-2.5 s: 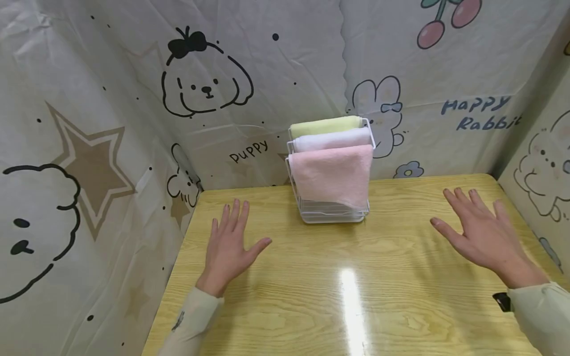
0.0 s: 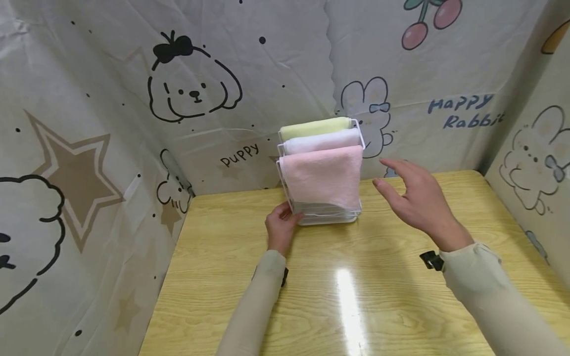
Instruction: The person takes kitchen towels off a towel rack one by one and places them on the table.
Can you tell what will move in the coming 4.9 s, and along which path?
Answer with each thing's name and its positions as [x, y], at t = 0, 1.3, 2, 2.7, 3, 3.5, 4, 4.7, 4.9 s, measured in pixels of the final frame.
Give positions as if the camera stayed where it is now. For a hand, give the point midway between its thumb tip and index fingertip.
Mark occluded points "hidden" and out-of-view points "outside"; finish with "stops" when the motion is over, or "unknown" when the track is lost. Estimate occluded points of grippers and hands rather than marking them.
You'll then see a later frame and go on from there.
pink towel: [322, 177] [322, 177] [320, 179] [320, 176] [318, 171] [316, 158] [310, 139] [306, 119] [307, 120]
right hand: [374, 171] [329, 157] [317, 156] [315, 153] [314, 147] [314, 130] [310, 109] [308, 82] [308, 79]

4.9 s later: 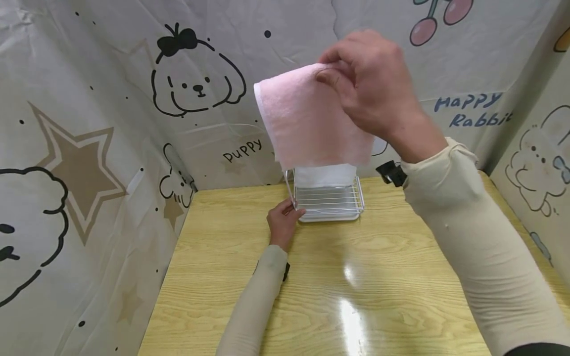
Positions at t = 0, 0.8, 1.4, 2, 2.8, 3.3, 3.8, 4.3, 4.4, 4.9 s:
pink towel: [313, 117] [331, 173] [334, 201] [332, 213] [329, 215] [329, 215] [329, 218] [328, 228] [328, 231] [329, 240]
right hand: [316, 74] [337, 140] [339, 177] [338, 194] [331, 197] [332, 199] [334, 205] [334, 218] [334, 222] [334, 237]

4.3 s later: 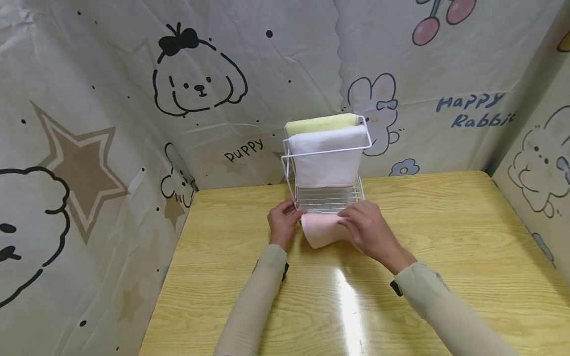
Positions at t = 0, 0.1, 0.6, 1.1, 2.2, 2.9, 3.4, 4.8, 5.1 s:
pink towel: [330, 228] [330, 232] [331, 241] [336, 247] [344, 263] stops
right hand: [336, 218] [336, 222] [336, 238] [336, 257] [344, 292] [340, 280] [335, 241] [319, 151] [317, 141]

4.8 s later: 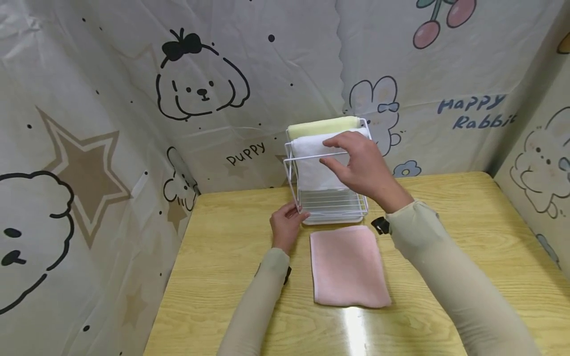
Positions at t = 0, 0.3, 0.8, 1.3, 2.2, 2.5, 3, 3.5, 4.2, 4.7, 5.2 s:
white towel: [328, 160] [328, 160] [328, 160] [327, 160] [327, 161] [326, 161] [326, 152] [325, 143] [323, 123] [325, 112] [335, 102]
right hand: [322, 154] [319, 143] [316, 141] [319, 142] [321, 140] [321, 139] [318, 129] [318, 118] [317, 96] [321, 79] [333, 61]

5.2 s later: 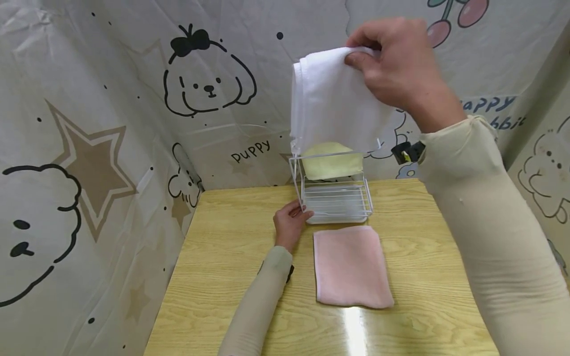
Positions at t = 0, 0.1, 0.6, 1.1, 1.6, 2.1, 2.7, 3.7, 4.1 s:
white towel: [344, 101] [347, 102] [366, 121] [383, 155] [398, 179] [410, 189] [416, 198] [414, 213] [414, 214]
right hand: [344, 59] [348, 59] [374, 79] [391, 120] [408, 149] [418, 165] [421, 175] [415, 192] [415, 195]

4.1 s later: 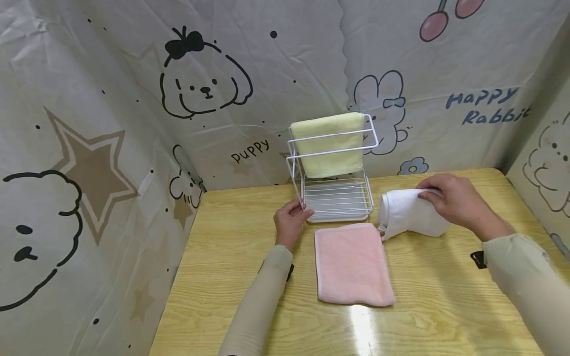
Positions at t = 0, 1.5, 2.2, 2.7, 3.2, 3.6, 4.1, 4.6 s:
white towel: [414, 212] [414, 235] [418, 241] [420, 245] [422, 251] [424, 255] stops
right hand: [415, 192] [422, 231] [422, 248] [424, 259] [422, 273] [421, 280] [421, 283] [416, 284]

